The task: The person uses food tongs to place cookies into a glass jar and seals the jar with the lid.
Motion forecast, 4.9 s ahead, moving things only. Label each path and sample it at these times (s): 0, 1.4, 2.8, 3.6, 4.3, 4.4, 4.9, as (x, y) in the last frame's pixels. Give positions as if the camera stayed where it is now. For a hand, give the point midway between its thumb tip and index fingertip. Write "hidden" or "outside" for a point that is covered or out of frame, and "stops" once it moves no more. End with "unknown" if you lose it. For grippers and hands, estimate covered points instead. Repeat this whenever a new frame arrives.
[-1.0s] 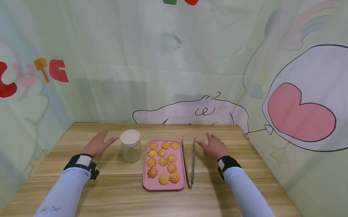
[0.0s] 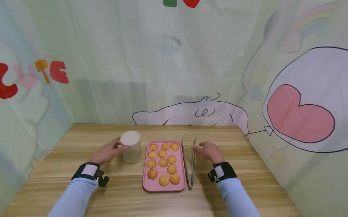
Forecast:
clear glass jar: (132, 151) (133, 151) (142, 149) (149, 156) stops
white jar lid: (130, 139) (132, 137) (150, 144) (160, 153) stops
left hand: (129, 141) (137, 142) (150, 148) (156, 154) (159, 157) stops
right hand: (200, 146) (195, 145) (176, 147) (166, 146) (162, 148) stops

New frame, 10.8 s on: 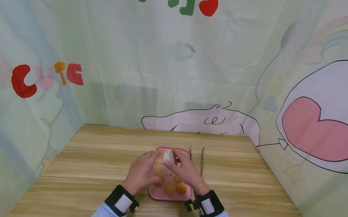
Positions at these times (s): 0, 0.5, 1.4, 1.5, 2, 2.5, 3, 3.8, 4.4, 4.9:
clear glass jar: (158, 163) (158, 163) (157, 159) (156, 158) (153, 156) (152, 155) (147, 151) (142, 153) (141, 157) (140, 157)
white jar lid: (169, 162) (169, 161) (184, 155) (187, 154) (204, 155) (225, 166) (227, 173) (229, 175) stops
left hand: (166, 164) (166, 164) (161, 159) (160, 158) (158, 156) (156, 155) (154, 149) (147, 150) (146, 152) (145, 153)
right hand: (172, 154) (172, 155) (188, 150) (190, 150) (208, 151) (227, 165) (229, 173) (223, 162) (216, 159) (208, 162)

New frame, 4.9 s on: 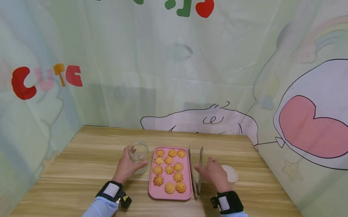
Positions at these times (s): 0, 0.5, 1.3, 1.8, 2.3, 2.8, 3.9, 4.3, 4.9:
metal food tongs: (196, 171) (196, 171) (201, 166) (203, 165) (204, 164) (204, 159) (194, 157) (187, 160) (181, 161)
right hand: (207, 161) (201, 168) (208, 174) (210, 176) (212, 170) (209, 162) (203, 166) (198, 168) (193, 171)

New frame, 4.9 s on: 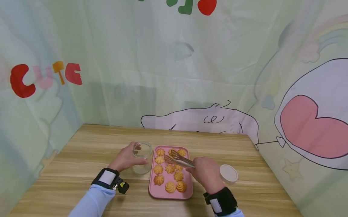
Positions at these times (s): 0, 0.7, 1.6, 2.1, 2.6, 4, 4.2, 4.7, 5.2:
metal food tongs: (184, 161) (181, 162) (183, 158) (177, 150) (164, 149) (178, 148) (180, 149) (182, 153) (183, 154)
golden swirl cookie: (169, 159) (169, 159) (170, 153) (162, 143) (147, 142) (142, 166) stops
right hand: (194, 170) (192, 171) (194, 167) (189, 160) (176, 159) (189, 158) (190, 159) (192, 162) (193, 163)

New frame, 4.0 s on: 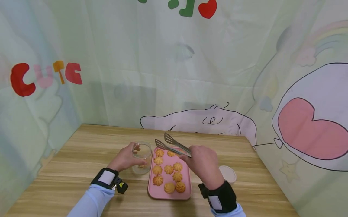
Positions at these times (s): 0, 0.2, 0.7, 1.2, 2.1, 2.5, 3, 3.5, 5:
metal food tongs: (178, 149) (179, 150) (182, 153) (182, 154) (180, 157) (180, 157) (180, 158) (182, 153) (166, 147)
golden swirl cookie: (171, 153) (171, 153) (171, 153) (171, 153) (171, 153) (172, 152) (172, 152) (171, 147) (150, 138)
right hand: (189, 158) (190, 160) (192, 163) (192, 163) (189, 166) (189, 166) (191, 165) (191, 162) (177, 158)

